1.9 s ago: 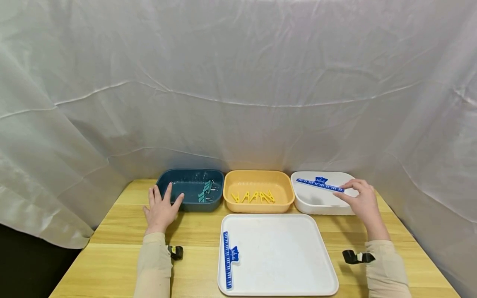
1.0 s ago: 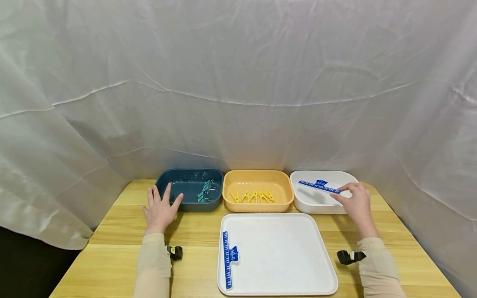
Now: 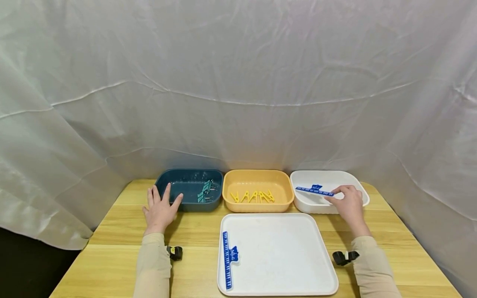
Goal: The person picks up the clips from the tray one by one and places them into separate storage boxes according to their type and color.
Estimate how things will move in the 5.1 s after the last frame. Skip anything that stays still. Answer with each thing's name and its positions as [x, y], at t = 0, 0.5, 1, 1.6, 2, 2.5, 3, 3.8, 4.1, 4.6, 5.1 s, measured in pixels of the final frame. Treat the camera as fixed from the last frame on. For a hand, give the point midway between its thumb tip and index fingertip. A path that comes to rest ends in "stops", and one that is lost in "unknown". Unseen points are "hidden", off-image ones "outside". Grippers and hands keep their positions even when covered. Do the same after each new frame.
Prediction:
right hand: [331, 196] [331, 196] [331, 194] [330, 199] [330, 201] [329, 203] [329, 204] [327, 198] [327, 195] [328, 190] [327, 187]

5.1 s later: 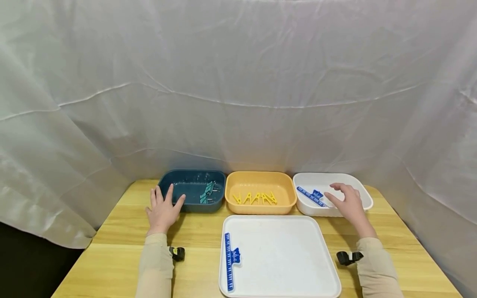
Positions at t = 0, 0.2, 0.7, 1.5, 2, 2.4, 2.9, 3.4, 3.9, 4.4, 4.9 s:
right hand: [330, 189] [329, 188] [325, 184] [312, 186] [303, 189] [297, 191] [289, 196] [279, 204] [269, 212] [260, 221] [253, 231]

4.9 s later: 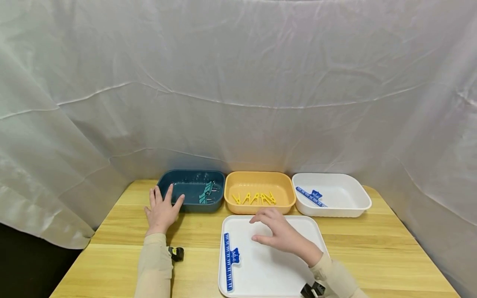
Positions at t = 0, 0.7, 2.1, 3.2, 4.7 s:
long blue plastic clip: [230, 259] [230, 259] [233, 260] [240, 253] [256, 225]
right hand: [252, 231] [241, 249] [238, 261] [247, 253] [262, 226]

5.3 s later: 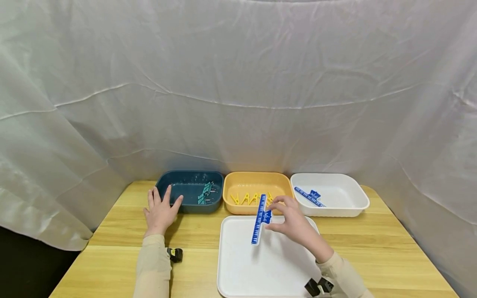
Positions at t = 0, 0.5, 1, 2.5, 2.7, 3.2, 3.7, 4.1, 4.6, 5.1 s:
long blue plastic clip: [261, 218] [269, 210] [277, 204] [307, 187] [313, 185] [320, 183] [326, 183] [330, 184] [334, 187] [336, 189]
right hand: [267, 219] [276, 212] [284, 206] [316, 190] [320, 188] [328, 186] [334, 185] [337, 186] [341, 190] [343, 192]

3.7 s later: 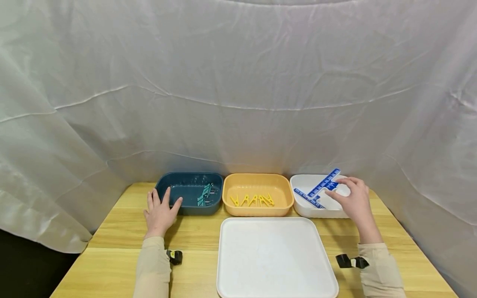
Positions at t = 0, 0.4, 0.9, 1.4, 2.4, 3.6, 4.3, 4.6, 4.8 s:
long blue plastic clip: [326, 184] [329, 185] [333, 188] [336, 190] [336, 194] [334, 197] [338, 200] stops
right hand: [333, 186] [337, 187] [341, 191] [342, 193] [343, 196] [340, 199] [344, 204] stops

